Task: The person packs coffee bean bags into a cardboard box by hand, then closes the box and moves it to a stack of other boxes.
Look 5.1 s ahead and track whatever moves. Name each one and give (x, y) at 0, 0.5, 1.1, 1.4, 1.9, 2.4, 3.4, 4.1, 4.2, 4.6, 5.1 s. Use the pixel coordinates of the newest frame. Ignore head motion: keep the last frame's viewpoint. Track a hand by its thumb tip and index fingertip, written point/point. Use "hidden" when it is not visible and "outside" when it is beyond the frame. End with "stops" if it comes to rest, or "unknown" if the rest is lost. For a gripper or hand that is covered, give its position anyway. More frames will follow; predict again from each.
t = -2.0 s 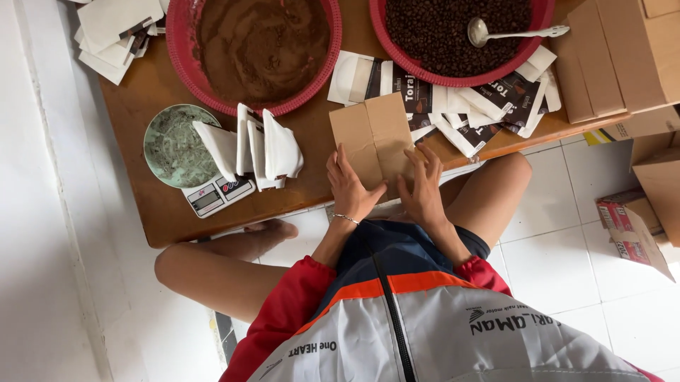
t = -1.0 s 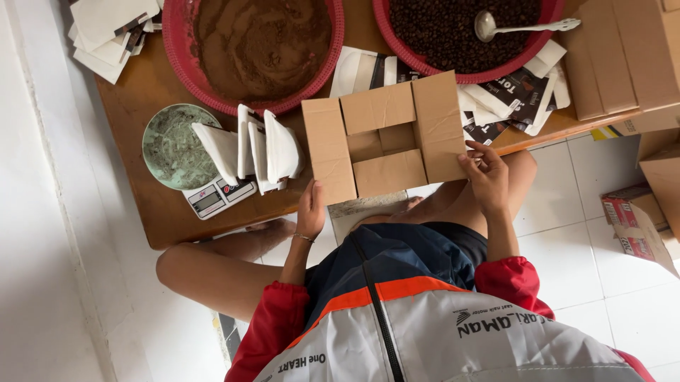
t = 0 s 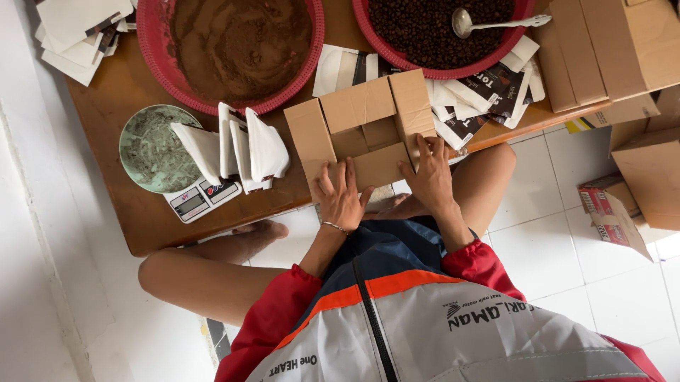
left hand: (370, 188)/(350, 159) (373, 186)/(351, 160) (374, 198)/(358, 168) (375, 207)/(357, 167) (371, 197)/(358, 189) (372, 197)/(360, 190) (373, 199)/(362, 191) (371, 187)/(360, 177) (371, 188)/(358, 173) (337, 201)/(334, 201) (253, 211)/(266, 228)
right hand: (400, 165)/(419, 136) (405, 174)/(418, 136) (408, 172)/(416, 142) (397, 194)/(410, 148) (400, 181)/(411, 149) (368, 151)/(369, 122) (361, 119)/(356, 77) (357, 112)/(354, 60) (359, 110)/(360, 61) (403, 200)/(403, 196) (359, 173)/(370, 170)

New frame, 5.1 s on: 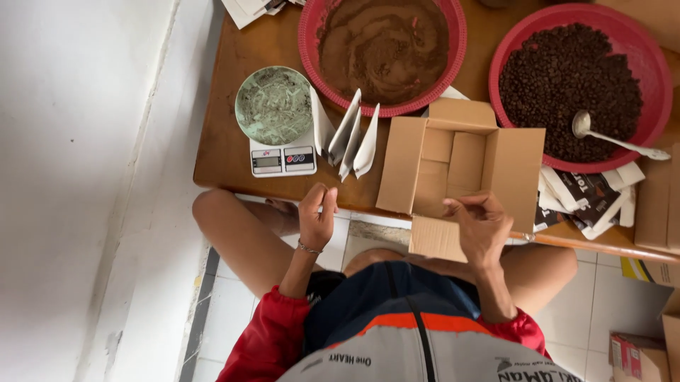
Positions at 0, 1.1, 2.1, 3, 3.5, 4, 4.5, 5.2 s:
Toraja coffee bean bag: (367, 145) (367, 145) (409, 141) (443, 188) (440, 199) (446, 178) (461, 175) (451, 181)
left hand: (335, 190)/(336, 210) (349, 201)/(349, 202) (356, 203)/(352, 211) (371, 223)/(375, 222) (436, 237)/(432, 205) (449, 205)/(442, 199) (461, 190)/(456, 184) (434, 176)/(436, 188)
right hand: (443, 203)/(455, 205) (334, 209)/(342, 167) (410, 192)/(434, 156) (477, 195)/(481, 185) (464, 204)/(494, 178) (439, 216)/(452, 199) (465, 192)/(472, 189) (493, 183)/(480, 179)

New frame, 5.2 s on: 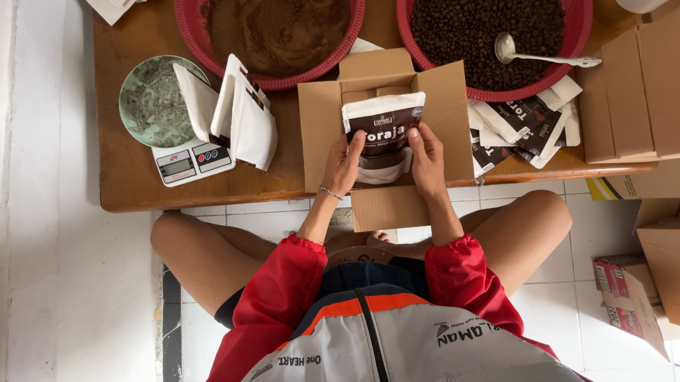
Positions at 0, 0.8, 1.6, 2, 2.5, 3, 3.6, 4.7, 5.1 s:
left hand: (359, 136)/(367, 149) (370, 139)/(364, 164) (367, 142)/(364, 162) (368, 141)/(363, 162) (367, 141)/(361, 161) (370, 141)/(364, 161) (370, 138)/(361, 162) (370, 142)/(365, 164) (376, 143)/(369, 165)
right hand: (413, 126)/(399, 125) (402, 113)/(413, 103) (502, 112)/(506, 118) (504, 121)/(505, 120) (480, 130)/(484, 137) (443, 129)/(460, 134) (436, 110)/(420, 101) (432, 103)/(412, 121) (400, 110)/(406, 118)

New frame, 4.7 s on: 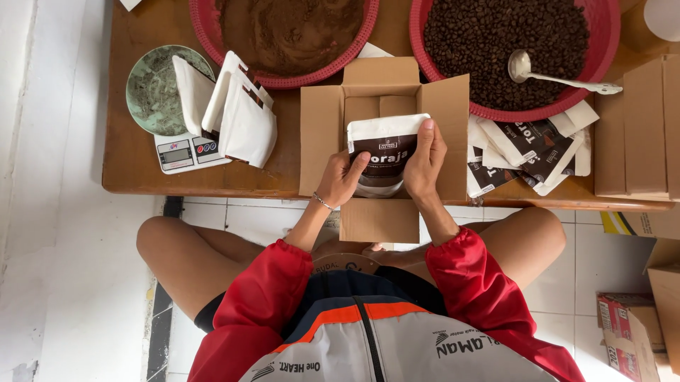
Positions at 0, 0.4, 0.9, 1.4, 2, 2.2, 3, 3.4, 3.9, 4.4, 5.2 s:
left hand: (365, 154)/(359, 175) (369, 156)/(362, 177) (371, 162)/(366, 178) (383, 161)/(371, 176) (372, 148)/(381, 144) (372, 147)/(378, 142) (373, 149)/(377, 154) (374, 149)/(375, 157) (373, 151)/(374, 157) (369, 146)/(374, 149) (350, 114)/(357, 122)
right hand: (430, 122)/(408, 138) (394, 126)/(400, 135) (397, 132)/(405, 139) (386, 138)/(416, 131) (385, 122)/(411, 107) (364, 132)/(409, 107) (369, 129)/(414, 103) (368, 129)/(411, 103) (347, 139)/(409, 96) (358, 146)/(421, 92) (381, 149)/(388, 119)

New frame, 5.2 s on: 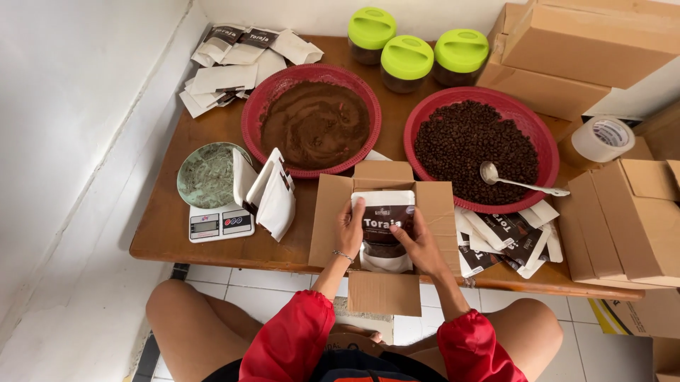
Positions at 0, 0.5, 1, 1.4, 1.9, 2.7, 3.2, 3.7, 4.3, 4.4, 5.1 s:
left hand: (361, 201)/(366, 208) (367, 200)/(370, 209) (368, 199)/(367, 221) (379, 201)/(371, 222) (382, 203)/(374, 222) (384, 202)/(376, 222) (388, 204)/(377, 222) (392, 203)/(377, 217) (382, 199)/(358, 201) stops
right hand: (388, 228)/(393, 205) (387, 231)/(388, 210) (388, 231)/(390, 210) (387, 232)/(390, 208) (386, 233)/(389, 211) (386, 232)/(385, 223) (389, 234)/(389, 229) (390, 230)/(388, 226) (386, 229)/(385, 224) stops

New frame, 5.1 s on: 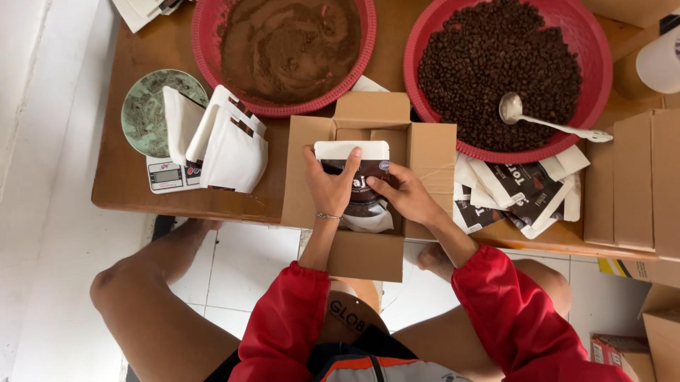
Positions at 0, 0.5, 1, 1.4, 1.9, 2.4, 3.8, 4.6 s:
left hand: (359, 148)/(328, 150) (361, 145)/(323, 135) (379, 149)/(323, 135) (378, 148)/(326, 134) (369, 148)/(327, 135) (346, 146)/(328, 141) (330, 148)/(339, 161) (335, 146)/(335, 166)
right hand: (369, 183)/(362, 174) (369, 181)/(362, 175) (367, 179)/(361, 173) (368, 179)/(362, 171) (370, 177)/(363, 171) (364, 174)/(357, 168) (398, 134)/(382, 136) (384, 142)/(378, 147)

